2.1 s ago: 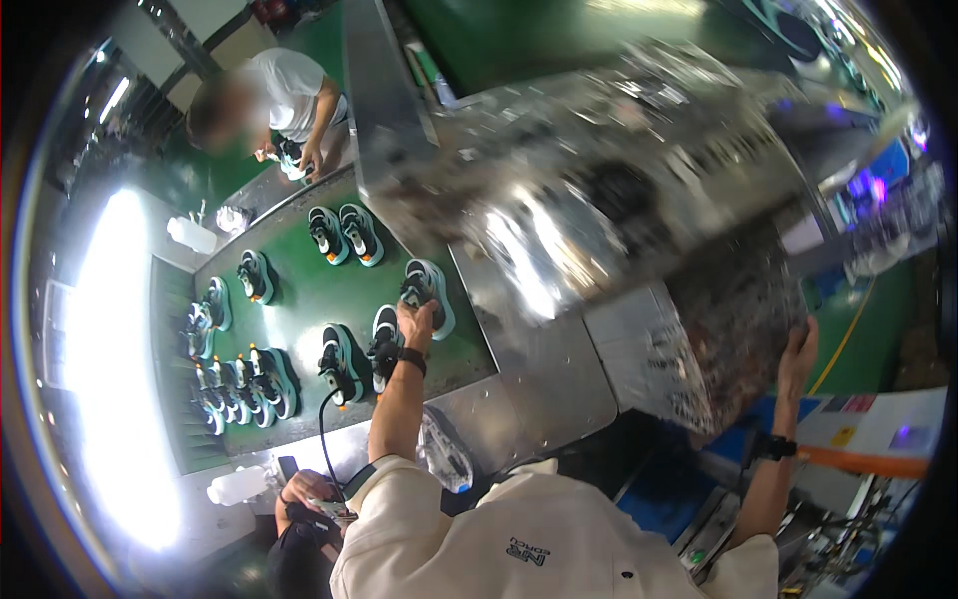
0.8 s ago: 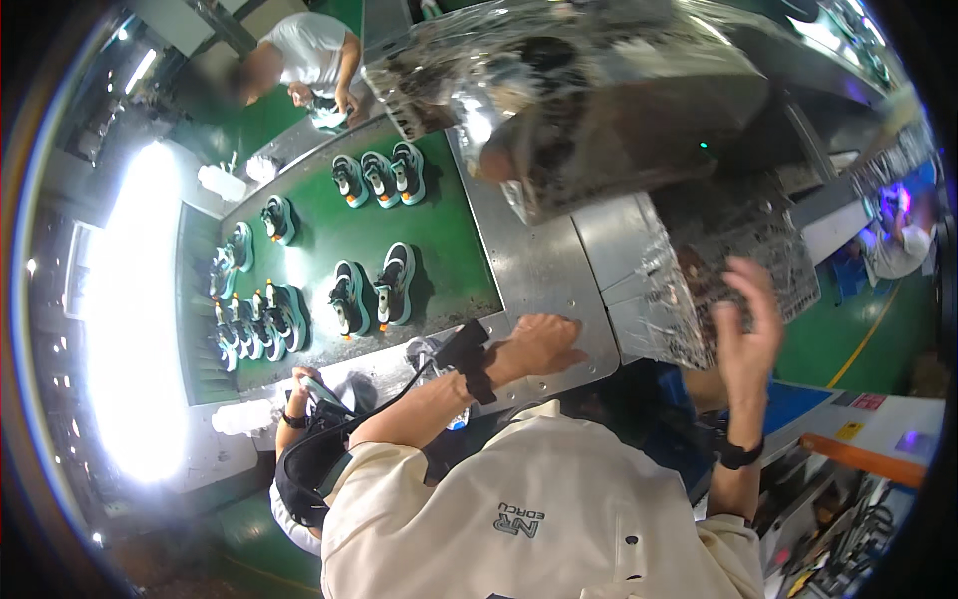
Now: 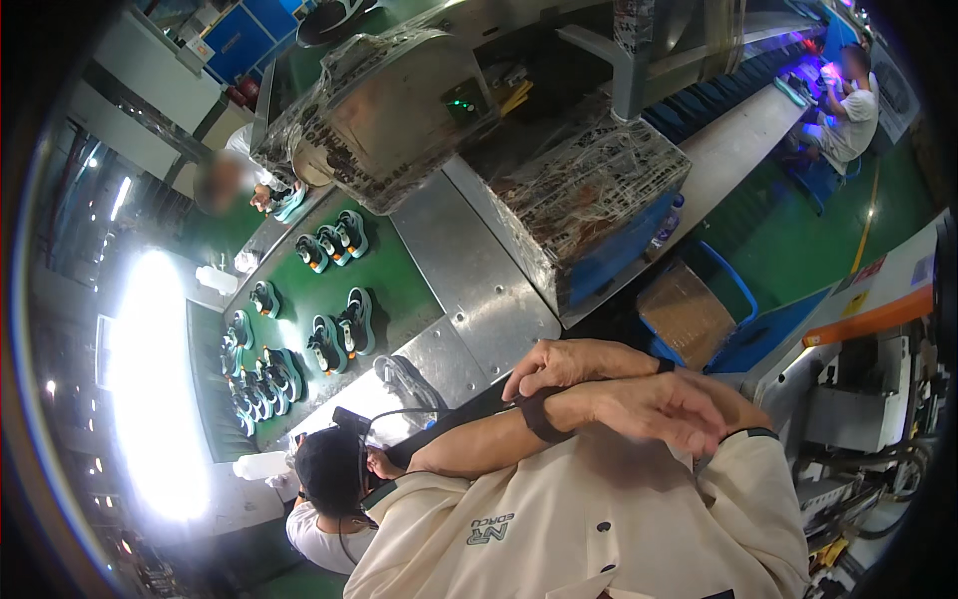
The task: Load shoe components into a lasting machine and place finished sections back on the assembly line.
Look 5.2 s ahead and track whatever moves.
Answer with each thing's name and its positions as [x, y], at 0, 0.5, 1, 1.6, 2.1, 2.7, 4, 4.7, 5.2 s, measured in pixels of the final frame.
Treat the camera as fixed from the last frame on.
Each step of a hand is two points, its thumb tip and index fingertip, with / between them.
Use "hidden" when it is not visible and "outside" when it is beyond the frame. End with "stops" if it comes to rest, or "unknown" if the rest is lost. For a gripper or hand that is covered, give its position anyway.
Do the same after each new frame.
black and turquoise sneaker: [332, 18] [332, 18] [332, 18] [332, 18] [332, 18] [333, 22] outside [804, 555] [815, 522]
black and turquoise sneaker: hidden hidden hidden hidden hidden hidden [815, 544] [817, 530] [728, 405]
left hand: [703, 450]/[710, 448] [632, 300]/[640, 290] [617, 278]/[623, 267] [586, 281]/[593, 268] [348, 58]/[349, 38] [325, 32]/[318, 28] [804, 552]/[811, 530] [803, 506]/[798, 501] [688, 400]/[686, 378]
right hand: [530, 392]/[511, 388] [545, 367]/[534, 390] [546, 389]/[528, 380] [567, 384]/[546, 356] [591, 200]/[588, 183] [628, 167]/[631, 150] outside [818, 566]/[811, 576] [823, 518]/[827, 533]

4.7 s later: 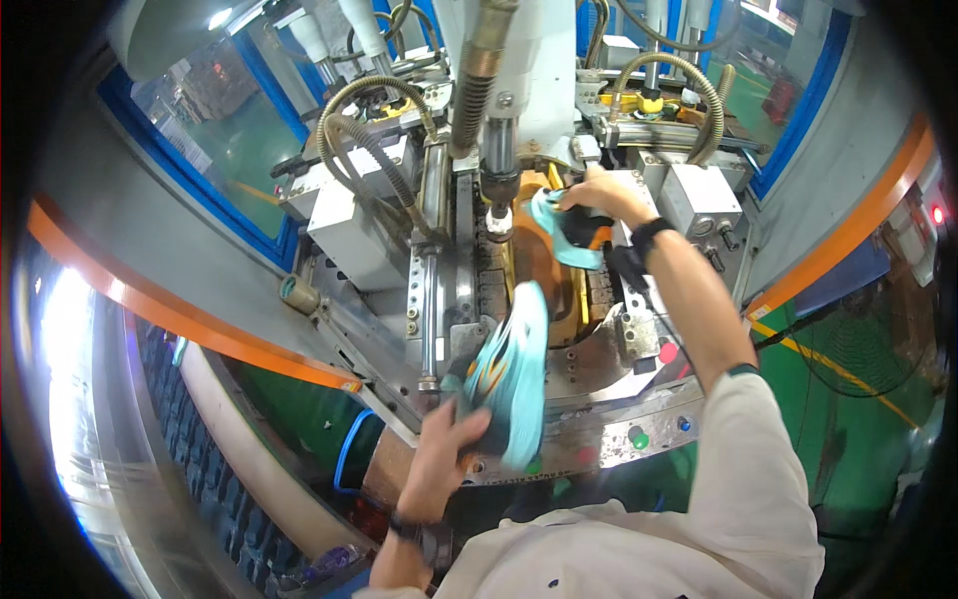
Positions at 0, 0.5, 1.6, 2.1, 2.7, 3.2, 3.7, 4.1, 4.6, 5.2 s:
black and turquoise sneaker: [569, 228] [527, 236] hidden hidden hidden hidden hidden hidden hidden hidden
black and turquoise sneaker: [506, 377] [423, 566] outside stops
black and turquoise sneaker: hidden hidden hidden hidden hidden hidden outside outside outside [713, 269]
black and turquoise sneaker: hidden hidden hidden hidden hidden hidden hidden hidden [538, 358] [555, 238]
left hand: [487, 410]/[491, 392] [436, 593]/[426, 579] outside unknown
right hand: [572, 205]/[589, 192] [517, 239]/[532, 212] [420, 462]/[408, 454] outside outside outside outside outside outside [726, 295]/[734, 255]

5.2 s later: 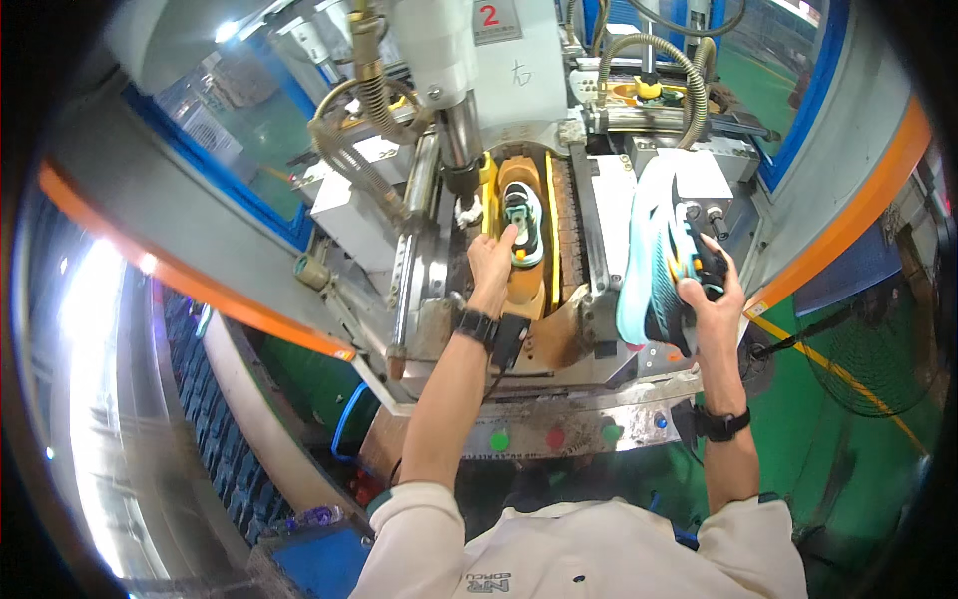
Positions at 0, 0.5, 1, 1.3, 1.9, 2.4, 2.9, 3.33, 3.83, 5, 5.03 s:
black and turquoise sneaker: [668, 255] [642, 201] [524, 221] [509, 223] [509, 223] [509, 223] [509, 223] hidden hidden hidden hidden
black and turquoise sneaker: [521, 225] [509, 238] [376, 439] [374, 505] [426, 525] [421, 584] outside outside outside stops
left hand: [507, 230]/[494, 238] [524, 235]/[528, 237] [371, 481]/[369, 464] [374, 536]/[374, 529] [430, 556]/[422, 548] [446, 591]/[442, 581] outside outside unknown
right hand: [679, 283]/[695, 241] [666, 205]/[684, 184] [519, 209]/[534, 192] [485, 278]/[486, 255] [481, 438]/[479, 432] [482, 424]/[479, 418] [464, 398]/[461, 390] [286, 498]/[277, 486] [257, 536]/[251, 528] outside/[221, 574] outside/[223, 578]

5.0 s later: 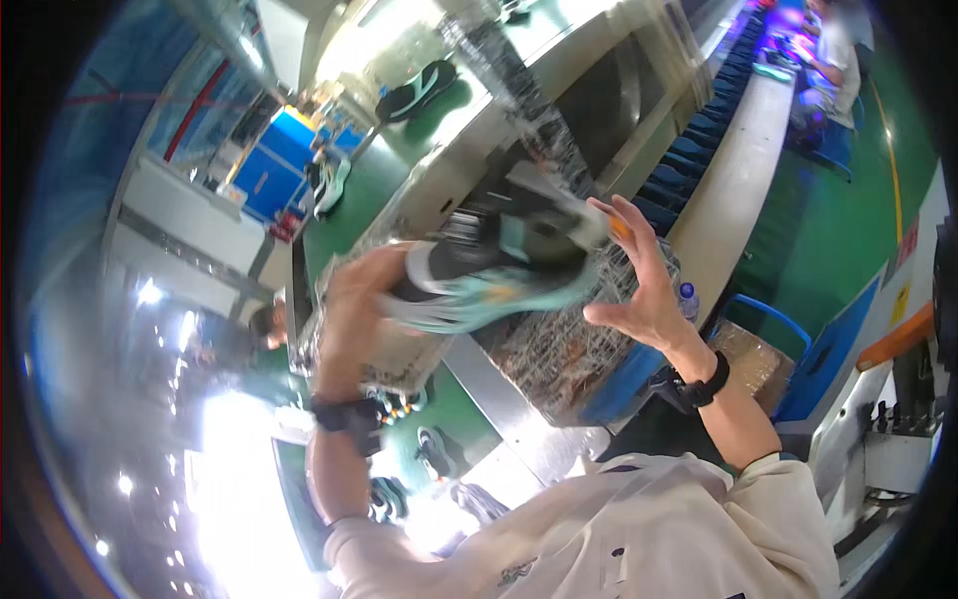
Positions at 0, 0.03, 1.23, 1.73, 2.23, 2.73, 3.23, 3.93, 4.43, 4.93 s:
black and turquoise sneaker: [494, 262] [524, 289] [551, 321] outside hidden hidden hidden hidden hidden hidden
black and turquoise sneaker: hidden hidden hidden hidden hidden hidden [850, 532] [682, 542] [484, 462] [437, 438]
left hand: [399, 265]/[417, 246] [431, 286]/[446, 263] [549, 334]/[537, 309] [763, 581]/[790, 548] unknown
right hand: [588, 305]/[620, 215] [583, 318]/[613, 221] [586, 316]/[599, 269] outside/[828, 569] unknown

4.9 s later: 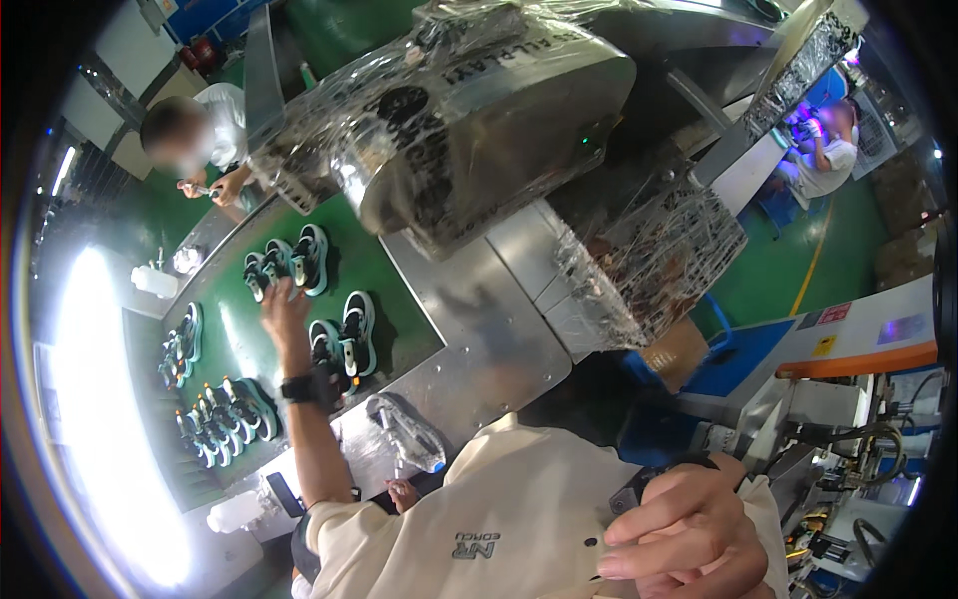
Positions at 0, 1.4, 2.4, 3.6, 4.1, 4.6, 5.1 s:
black and turquoise sneaker: hidden outside [696, 279] outside outside [784, 532] [805, 528]
black and turquoise sneaker: hidden hidden hidden [800, 550] [784, 521] [798, 500] [740, 444]
left hand: [287, 289]/[280, 279] outside [629, 236]/[611, 204] [803, 535]/[799, 523] [773, 527]/[780, 509] [782, 489]/[779, 477] [704, 449]/[700, 439]

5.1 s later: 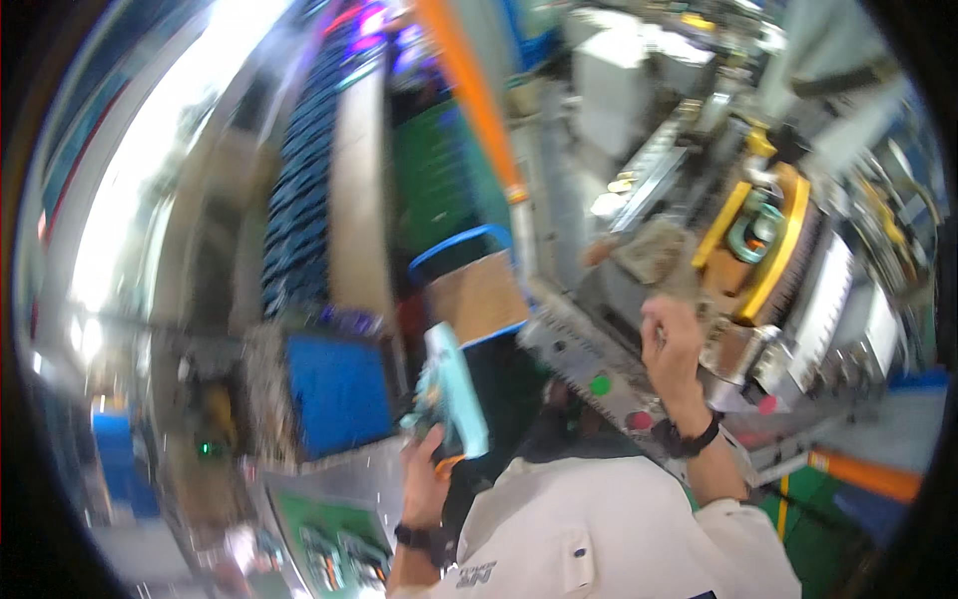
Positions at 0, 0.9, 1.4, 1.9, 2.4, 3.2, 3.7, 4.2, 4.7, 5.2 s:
black and turquoise sneaker: [448, 397] [361, 519] [366, 521] [296, 517] hidden hidden hidden hidden hidden hidden
black and turquoise sneaker: [147, 372] [147, 372] [147, 372] [147, 372] [161, 455] [230, 417] [320, 382] [317, 372] [354, 352] [785, 359]
left hand: [436, 435]/[437, 426] [371, 524]/[374, 522] [379, 516]/[377, 530] [279, 537]/[281, 541] [153, 475]/[138, 473] [199, 472]/[158, 446] [283, 425]/[239, 419] [284, 421]/[242, 419] [319, 436]/[312, 400] [746, 277]/[725, 256]
right hand: [655, 313]/[656, 297] [379, 303]/[372, 287] [297, 267]/[303, 250] [304, 275]/[308, 261] [287, 326]/[285, 311] [224, 379]/[218, 344] [276, 430]/[248, 391] [267, 418]/[248, 390] [348, 449]/[347, 391] [809, 444]/[844, 411]

